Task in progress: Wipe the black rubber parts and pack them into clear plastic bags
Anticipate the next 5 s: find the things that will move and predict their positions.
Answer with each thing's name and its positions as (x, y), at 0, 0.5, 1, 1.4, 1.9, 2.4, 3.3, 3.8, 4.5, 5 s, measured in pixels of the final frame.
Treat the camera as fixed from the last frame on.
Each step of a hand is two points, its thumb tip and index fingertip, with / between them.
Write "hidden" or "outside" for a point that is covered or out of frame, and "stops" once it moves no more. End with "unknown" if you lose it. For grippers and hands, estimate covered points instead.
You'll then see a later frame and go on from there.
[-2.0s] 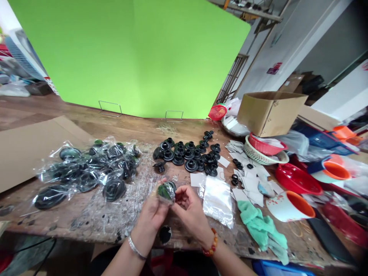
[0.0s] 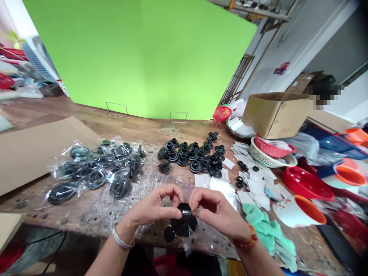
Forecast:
black rubber disc: (184, 220) (134, 160) hidden hidden hidden hidden hidden hidden hidden hidden
clear plastic bag: (184, 225) (132, 158) hidden hidden hidden hidden hidden hidden hidden hidden
clear plastic bag: hidden hidden hidden (206, 184) (200, 194) (193, 213) (177, 203) (184, 207) (175, 209) (182, 208)
left hand: (184, 213)/(185, 208) (132, 147)/(127, 147) (149, 168)/(146, 166) (212, 197)/(208, 193) (196, 178)/(186, 181) (190, 192)/(186, 187) (160, 183)/(157, 184) (194, 219)/(195, 191) (184, 197)/(174, 188) (175, 193)/(172, 201)
right hand: (192, 207)/(192, 209) (217, 182)/(214, 183) (226, 197)/(224, 199) (226, 197)/(225, 200) (227, 198)/(224, 197) (193, 200)/(188, 187) (189, 186)/(188, 190) (183, 200)/(182, 202) (191, 186)/(187, 200) (195, 185)/(199, 200)

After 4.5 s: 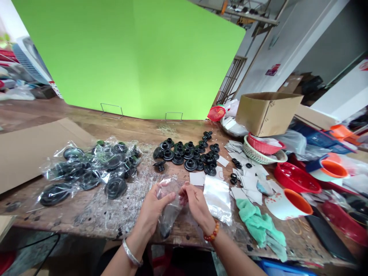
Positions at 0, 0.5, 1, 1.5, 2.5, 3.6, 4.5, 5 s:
black rubber disc: (159, 166) (159, 166) (159, 166) (159, 166) (159, 166) (177, 190) (170, 193) (165, 191)
clear plastic bag: (170, 205) (176, 203) (176, 215) (173, 207) (169, 200) (176, 206) (169, 201) (164, 192)
left hand: (178, 193)/(169, 185) (170, 190)/(167, 198) (181, 201)/(180, 202) (173, 194)/(173, 189) (162, 184)/(160, 187) (173, 183)/(172, 185) (168, 181)/(167, 184) (161, 175)/(159, 177)
right hand: (185, 183)/(181, 196) (189, 181)/(192, 196) (179, 194)/(186, 203) (177, 197)/(177, 196) (174, 167)/(171, 173) (177, 184)/(175, 184) (179, 188)/(178, 191) (181, 177)/(178, 177)

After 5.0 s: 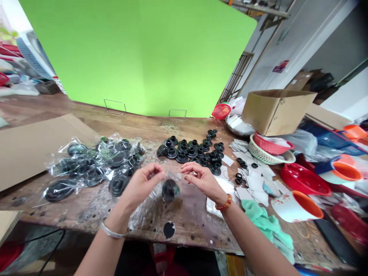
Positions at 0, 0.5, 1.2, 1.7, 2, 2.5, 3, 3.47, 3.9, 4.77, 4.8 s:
black rubber disc: (194, 161) (192, 162) (186, 183) (188, 181) stops
clear plastic bag: (144, 210) (144, 210) (181, 198) (188, 210) (192, 198) (191, 222) (183, 206) (181, 204) (181, 211) stops
right hand: (186, 176)/(184, 175) (193, 163)/(190, 161) (189, 179)/(183, 177) (193, 187)/(192, 192) (199, 180)/(198, 184) (193, 195)/(188, 180) (192, 184)/(190, 177) (190, 185)/(190, 189) (185, 189)/(185, 190) (187, 194)/(196, 200) (187, 195)/(195, 199)

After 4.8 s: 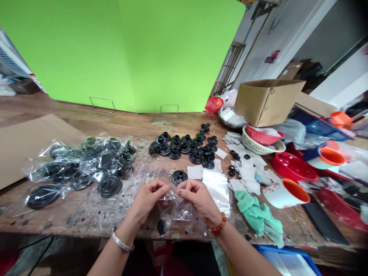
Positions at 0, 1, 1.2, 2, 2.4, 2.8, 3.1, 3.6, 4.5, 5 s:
black rubber disc: (179, 178) (179, 178) (179, 178) (177, 176) (181, 189) (173, 190) (175, 191) (172, 193) (168, 187) (168, 190)
clear plastic bag: (175, 209) (169, 215) (173, 224) (181, 204) (178, 207) (170, 212) (173, 205) (169, 204) (163, 207) (158, 201)
left hand: (172, 187)/(168, 192) (169, 188)/(166, 198) (168, 193)/(168, 201) (175, 191)/(176, 195) (177, 186)/(175, 189) (171, 183)/(168, 186) (171, 184)/(168, 187) (171, 183)/(170, 184) (162, 176)/(164, 178) (167, 183)/(166, 184)
right hand: (178, 192)/(187, 196) (174, 198)/(174, 198) (179, 193)/(182, 204) (182, 171)/(184, 169) (180, 181)/(183, 186) (181, 192)/(181, 195) (184, 184)/(182, 187) (178, 186)/(179, 191) (183, 192)/(175, 189) (179, 189)/(180, 186)

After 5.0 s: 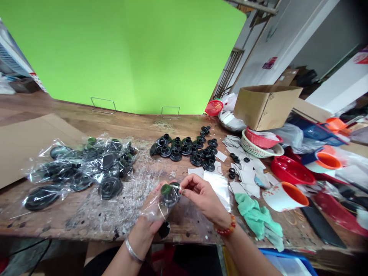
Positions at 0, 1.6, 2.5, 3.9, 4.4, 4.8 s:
clear plastic bag: hidden (214, 193) (218, 193) (162, 186) (162, 182) (165, 182)
right hand: (182, 191)/(183, 189) (218, 187)/(216, 189) (225, 180)/(222, 182) (168, 157)/(172, 169) (157, 148)/(152, 149) (161, 142)/(160, 142)

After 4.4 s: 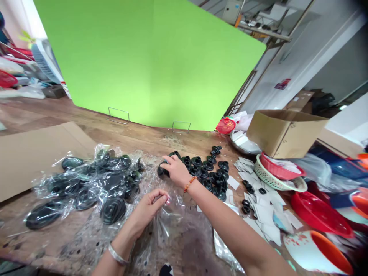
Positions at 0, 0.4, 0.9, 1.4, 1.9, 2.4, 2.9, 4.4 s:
black rubber disc: (163, 169) (169, 169) (190, 198) (199, 215) (201, 222) (201, 222) (201, 222) (193, 222)
clear plastic bag: (171, 215) (174, 215) (188, 222) (193, 233) (193, 222) (198, 253) (194, 266) (187, 260)
left hand: (169, 196)/(170, 200) (173, 204)/(172, 205) (183, 204)/(180, 204) (194, 210)/(188, 212) (189, 210)/(183, 211) (194, 228)/(189, 227) (194, 232)/(195, 236) (185, 230)/(182, 233)
right hand: (167, 168)/(161, 169) (173, 166)/(171, 165) (192, 194)/(189, 190) (193, 208)/(188, 207) (196, 200)/(190, 202) (199, 243)/(192, 227) (191, 246)/(189, 240) (201, 222)/(191, 211)

